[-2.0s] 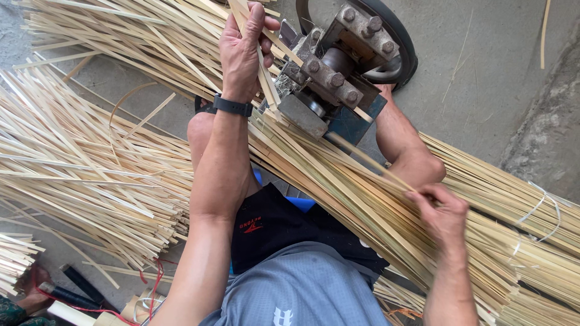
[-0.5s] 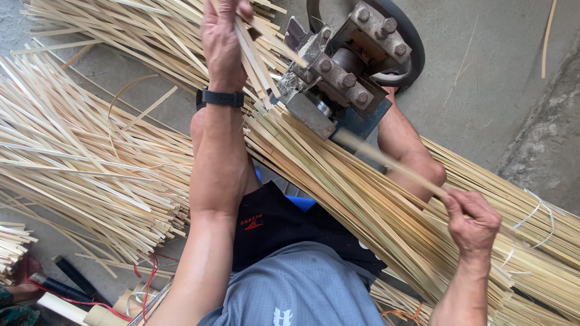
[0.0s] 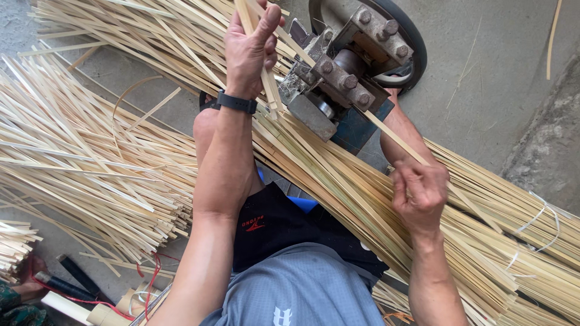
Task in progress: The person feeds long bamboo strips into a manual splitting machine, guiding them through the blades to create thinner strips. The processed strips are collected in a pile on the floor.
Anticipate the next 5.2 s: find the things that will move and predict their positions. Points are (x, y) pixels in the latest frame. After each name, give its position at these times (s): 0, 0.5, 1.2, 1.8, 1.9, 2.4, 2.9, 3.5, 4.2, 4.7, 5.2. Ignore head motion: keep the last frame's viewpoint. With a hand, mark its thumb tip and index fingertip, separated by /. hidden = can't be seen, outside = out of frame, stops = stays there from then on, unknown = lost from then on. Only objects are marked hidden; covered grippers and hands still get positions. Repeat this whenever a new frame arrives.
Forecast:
bunch of split bamboo strips: (256, 47) (263, 49) (254, 48) (254, 43) (242, 41) (252, 44) (240, 46) (256, 48) (249, 45) (251, 44) (266, 47)
bamboo strip: (399, 142) (291, 40) hidden hidden hidden hidden hidden hidden hidden hidden hidden
bamboo strip: hidden (392, 179) (405, 148) hidden hidden hidden hidden hidden hidden hidden hidden
bamboo strip: hidden hidden (382, 195) (442, 178) (434, 172) (376, 120) hidden hidden hidden hidden hidden
bamboo strip: hidden hidden hidden hidden hidden hidden (438, 186) (383, 120) hidden hidden hidden
bamboo strip: hidden hidden hidden hidden hidden hidden hidden hidden (421, 191) (418, 162) (371, 113)
left hand: (269, 13)/(266, 5) (270, 6)/(272, 9) (259, 14)/(256, 4) (255, 3)/(261, 6) outside/(243, 4) (257, 8)/(255, 4) outside/(237, 2) (267, 11)/(259, 8) outside (258, 13)/(252, 1) (276, 10)/(275, 2)
right hand: (391, 169)/(397, 160) (418, 190)/(419, 186) (401, 191)/(408, 177) (452, 190)/(455, 187) (445, 183)/(448, 177) (392, 188)/(394, 184) (471, 209)/(474, 210) (388, 188)/(392, 181) (441, 205)/(444, 198) (421, 175)/(424, 171) (403, 191)/(402, 187)

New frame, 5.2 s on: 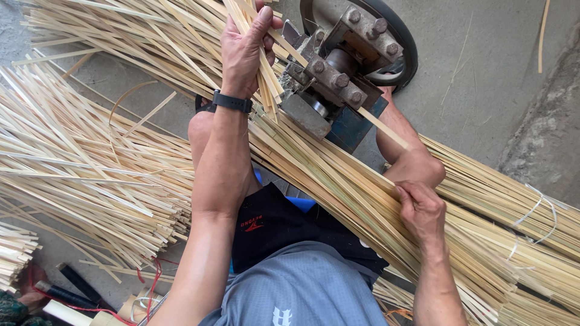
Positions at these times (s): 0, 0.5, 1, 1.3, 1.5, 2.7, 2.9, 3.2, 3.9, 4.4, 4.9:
bunch of split bamboo strips: (256, 50) (238, 51) (243, 53) (255, 55) (258, 54) (255, 54) (260, 52) (257, 53) (253, 49) (260, 50) (247, 51)
bamboo strip: hidden (420, 196) (426, 167) (381, 134) (351, 109) hidden hidden hidden hidden hidden hidden
bamboo strip: hidden hidden hidden hidden hidden (366, 112) (292, 49) (283, 43) hidden hidden hidden
bamboo strip: hidden hidden hidden hidden hidden hidden hidden hidden (419, 159) (355, 110) hidden
left hand: (264, 12)/(264, 5) (222, 3)/(234, 7) (251, 16)/(245, 14) (263, 19)/(259, 8) (264, 22)/(260, 9) (266, 22)/(262, 6) (269, 23)/(268, 10) (262, 15)/(265, 8) (264, 23)/(255, 3) (275, 23)/(268, 15) (250, 11)/(252, 4)
right hand: (398, 188)/(397, 185) (440, 207)/(441, 205) (448, 182)/(452, 180) (404, 181)/(406, 172) (391, 187)/(390, 184) (391, 192)/(392, 188) (400, 191)/(401, 188) (392, 191)/(392, 189) (434, 173)/(438, 167) (394, 192)/(397, 188) (428, 207)/(429, 207)

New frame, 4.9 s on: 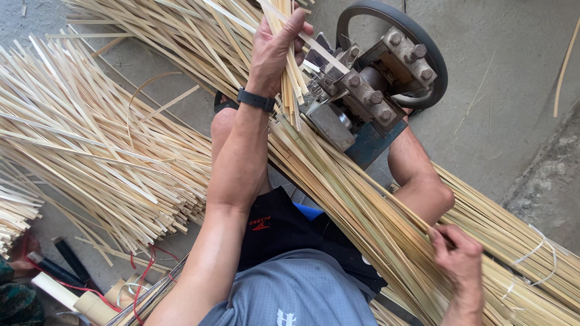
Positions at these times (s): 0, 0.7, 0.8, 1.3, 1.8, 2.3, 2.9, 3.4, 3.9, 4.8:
bunch of split bamboo strips: (285, 53) (288, 54) (289, 55) (291, 56) (269, 51) (291, 57) (274, 48) (287, 55) (289, 52) (270, 42)
bamboo strip: (417, 217) (424, 177) (410, 162) (322, 57) hidden hidden hidden hidden hidden hidden
bamboo strip: hidden hidden hidden (437, 215) (424, 174) (324, 58) hidden hidden hidden hidden
bamboo strip: hidden hidden hidden hidden hidden hidden (448, 204) (443, 189) (404, 146) hidden
left hand: (296, 16)/(297, 10) (311, 37)/(299, 13) (312, 35)/(300, 15) (304, 21)/(301, 16) (263, 13)/(260, 6) (306, 18)/(300, 16) (265, 8)/(267, 14) (307, 29)/(297, 12) (310, 25)/(303, 12) outside/(270, 16)
right hand: (433, 230)/(434, 230) (430, 194)/(436, 191) (417, 198)/(423, 193) (461, 234)/(464, 231) (425, 202)/(437, 194) (403, 217)/(409, 207) (467, 221)/(464, 223) (457, 198)/(458, 202) (393, 191)/(396, 186) (431, 192)/(439, 182)

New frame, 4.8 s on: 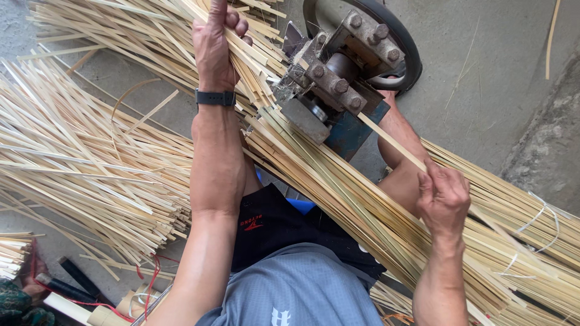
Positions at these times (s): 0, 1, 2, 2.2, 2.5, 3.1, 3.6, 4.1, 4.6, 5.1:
bunch of split bamboo strips: (231, 41) (250, 37) (258, 30) (251, 26) (234, 24) (253, 33) (230, 31) (241, 29) (250, 32) (234, 26)
bamboo strip: hidden hidden (451, 226) (446, 162) (420, 151) (298, 34) hidden hidden hidden hidden
bamboo strip: hidden hidden hidden hidden hidden hidden (437, 172) (403, 143) (287, 38) hidden
bamboo strip: hidden hidden hidden hidden hidden hidden hidden hidden (408, 186) (420, 157)
left hand: outside/(226, 14) outside/(257, 0) (267, 4)/(262, 0) outside outside (271, 5)/outside outside/(235, 2) (256, 11)/outside outside (238, 3)/outside
right hand: (419, 172)/(427, 160) (441, 191)/(441, 192) (456, 200)/(455, 192) (449, 170)/(454, 156) (410, 156)/(419, 137) (406, 188)/(405, 185) (456, 184)/(458, 188) (431, 172)/(440, 165) (426, 196)/(427, 193) (429, 168)/(435, 165)

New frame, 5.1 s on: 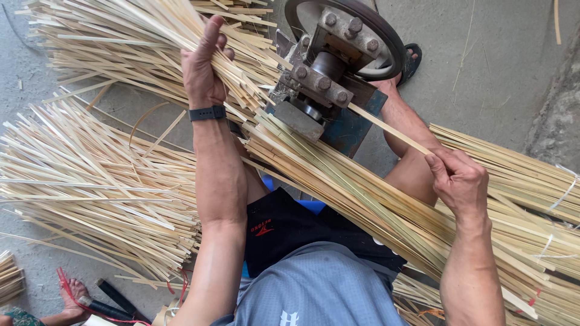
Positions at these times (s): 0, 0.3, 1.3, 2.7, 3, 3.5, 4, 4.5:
bunch of split bamboo strips: (210, 50) (224, 55) (214, 56) (202, 53) (221, 57) (220, 58) (208, 56) (226, 57)
bamboo strip: (417, 147) (398, 138) hidden hidden hidden hidden hidden hidden
bamboo strip: hidden hidden hidden (412, 145) (358, 113) hidden hidden hidden
bamboo strip: hidden hidden hidden hidden hidden (440, 170) (403, 141) (264, 55)
left hand: (209, 29)/(210, 21) (232, 31)/(225, 19) (207, 28)/(209, 24) (181, 24)/(194, 29) (220, 32)/(212, 16) (207, 23)/(216, 22) (200, 34)/(203, 23) (228, 29)/(229, 23)
right hand: (427, 156)/(434, 153) (417, 165)/(432, 150) (462, 176)/(466, 169) (417, 157)/(423, 149) (396, 183)/(395, 179) (475, 184)/(475, 186) (413, 168)/(420, 162) (450, 188)/(452, 186)

